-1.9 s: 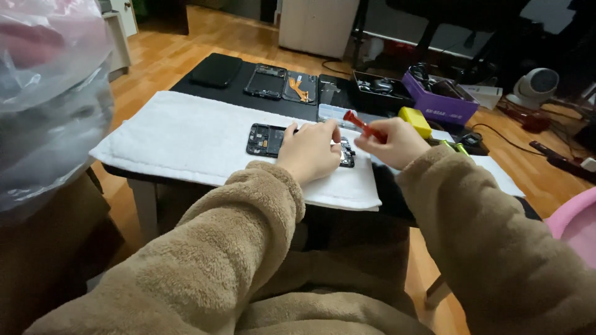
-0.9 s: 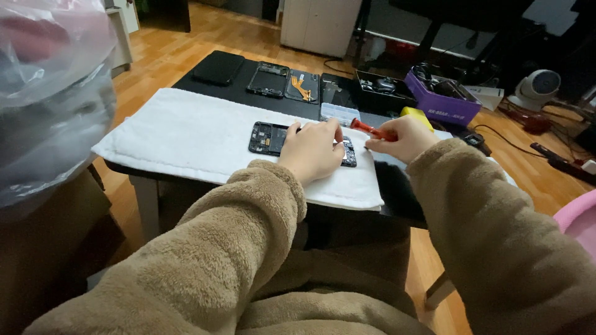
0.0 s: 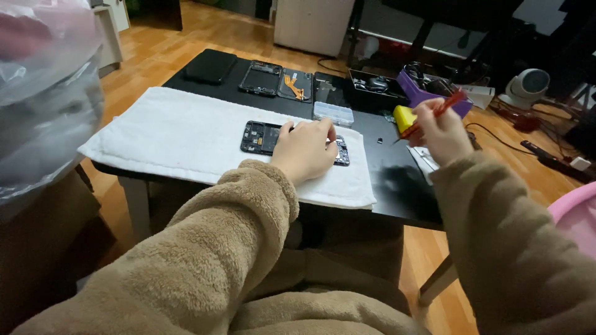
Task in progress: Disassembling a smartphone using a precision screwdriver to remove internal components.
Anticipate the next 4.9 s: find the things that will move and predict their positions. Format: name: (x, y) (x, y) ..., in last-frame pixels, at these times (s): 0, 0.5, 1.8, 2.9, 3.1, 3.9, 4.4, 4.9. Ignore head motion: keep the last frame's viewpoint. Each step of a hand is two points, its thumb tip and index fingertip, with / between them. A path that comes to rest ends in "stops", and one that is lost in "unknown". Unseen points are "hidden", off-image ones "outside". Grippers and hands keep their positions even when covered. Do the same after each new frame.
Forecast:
red precision screwdriver: (430, 116) (423, 130) (419, 127) (427, 129) (426, 129) (438, 115) (345, 129) (344, 134)
phone motherboard: (340, 148) (340, 148) (340, 148) (340, 148) (340, 148) (340, 148) (340, 148) (326, 147)
tiny black phone component: (380, 140) (380, 140) (396, 126) (405, 128) (404, 128) hidden hidden hidden
left hand: (333, 142)/(332, 144) (332, 143)/(333, 143) (332, 144)/(333, 144) (331, 144)/(332, 144) (331, 145)/(332, 144) (320, 144)/(329, 138) (326, 152)/(315, 124) (307, 139)/(314, 122)
right hand: (421, 110)/(414, 111) (406, 126)/(401, 131) (401, 131)/(404, 118) (409, 132)/(409, 120) (408, 133)/(407, 119) (418, 101)/(411, 104) (323, 155)/(326, 127) (328, 163)/(329, 129)

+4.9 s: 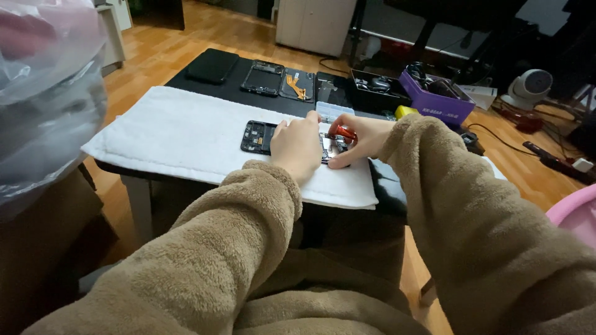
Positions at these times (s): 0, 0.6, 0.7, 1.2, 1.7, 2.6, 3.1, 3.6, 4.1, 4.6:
red precision screwdriver: (346, 134) (341, 133) (342, 133) (342, 131) (341, 131) (334, 127) (344, 125) (349, 123) (365, 136) (376, 132)
phone motherboard: (330, 147) (331, 148) (331, 147) (331, 148) (330, 147) (330, 140) (333, 137) (330, 131) (334, 142) (338, 125)
left hand: (309, 139)/(317, 122) (309, 143)/(320, 123) (310, 143)/(320, 122) (310, 143)/(320, 123) (310, 142)/(320, 124) (314, 143)/(315, 127) (316, 144)/(318, 126) (320, 138)/(325, 121) (311, 138)/(326, 123) (341, 136)/(333, 122)
right hand: (330, 163)/(331, 129) (326, 164)/(333, 132) (328, 166)/(333, 134) (328, 166)/(334, 134) (328, 164)/(331, 130) (329, 166)/(322, 130) (331, 161)/(328, 126) (327, 144)/(332, 131) (347, 134)/(342, 129) (352, 120)/(342, 115)

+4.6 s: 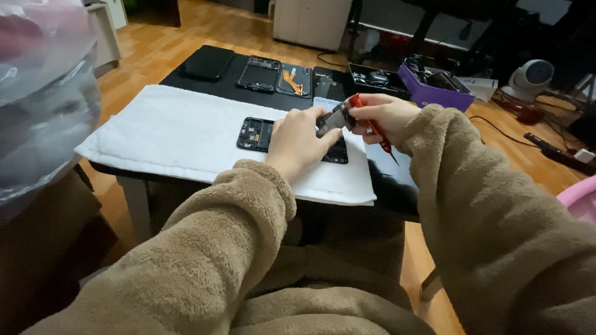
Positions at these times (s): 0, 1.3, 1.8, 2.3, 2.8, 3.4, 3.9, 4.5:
red precision screwdriver: (373, 126) (384, 111) (388, 115) (361, 118) (345, 146) (336, 161) (331, 167) (332, 175)
phone motherboard: (334, 120) (327, 130) (295, 129) (295, 134) (296, 136) (294, 137) stops
left hand: (338, 131)/(329, 117) (319, 126)/(333, 123) (296, 126)/(291, 103) (279, 104)/(283, 98) (290, 128)/(289, 124) (297, 138)/(285, 123) stops
right hand: (349, 114)/(339, 109) (422, 90)/(368, 100) (375, 97)/(367, 93) (340, 107)/(337, 96) (315, 141)/(312, 134) (310, 160)/(306, 150) (307, 164)/(301, 155) (305, 156)/(298, 161)

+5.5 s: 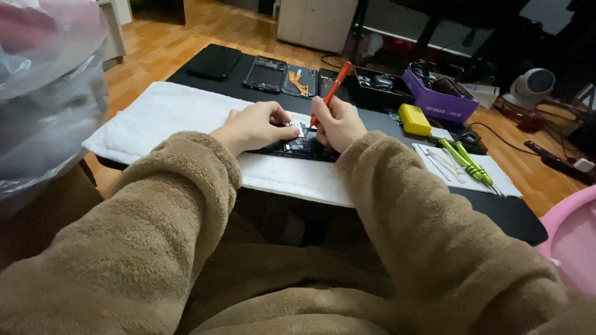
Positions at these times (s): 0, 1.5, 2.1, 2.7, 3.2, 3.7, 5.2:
red precision screwdriver: (330, 96) (317, 103) (324, 94) (319, 98) (352, 108) (335, 129) (409, 139)
black camera module strip: (310, 136) (310, 136) (310, 136) (310, 136) (310, 137) (310, 137) (394, 135)
left hand: (300, 133)/(290, 123) (302, 134)/(290, 126) (302, 134)/(289, 125) (303, 134)/(289, 125) (300, 132)/(288, 122) (300, 131)/(288, 122) (295, 125)/(282, 113)
right hand: (313, 98)/(313, 117) (306, 118)/(309, 129) (308, 100)/(308, 121) (305, 106)/(309, 126) (325, 93)/(317, 99) (315, 144)/(309, 122) (400, 135)/(408, 129)

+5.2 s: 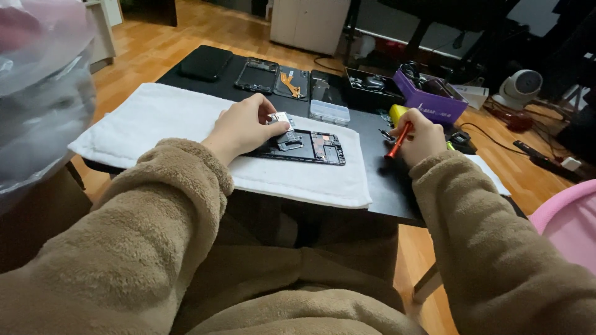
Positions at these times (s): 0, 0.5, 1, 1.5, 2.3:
red precision screwdriver: (400, 140) (400, 138) (402, 135) (321, 122) (381, 90)
phone motherboard: (284, 130) (282, 128) (281, 125) (284, 118) (337, 91)
left hand: (287, 126)/(274, 115) (278, 112)/(275, 108) (272, 105)/(274, 101) (273, 102)/(276, 101) (266, 93)/(276, 101)
right hand: (392, 136)/(399, 130) (393, 144)/(395, 131) (401, 140)/(400, 124) (311, 130)/(312, 111) (361, 100)/(373, 83)

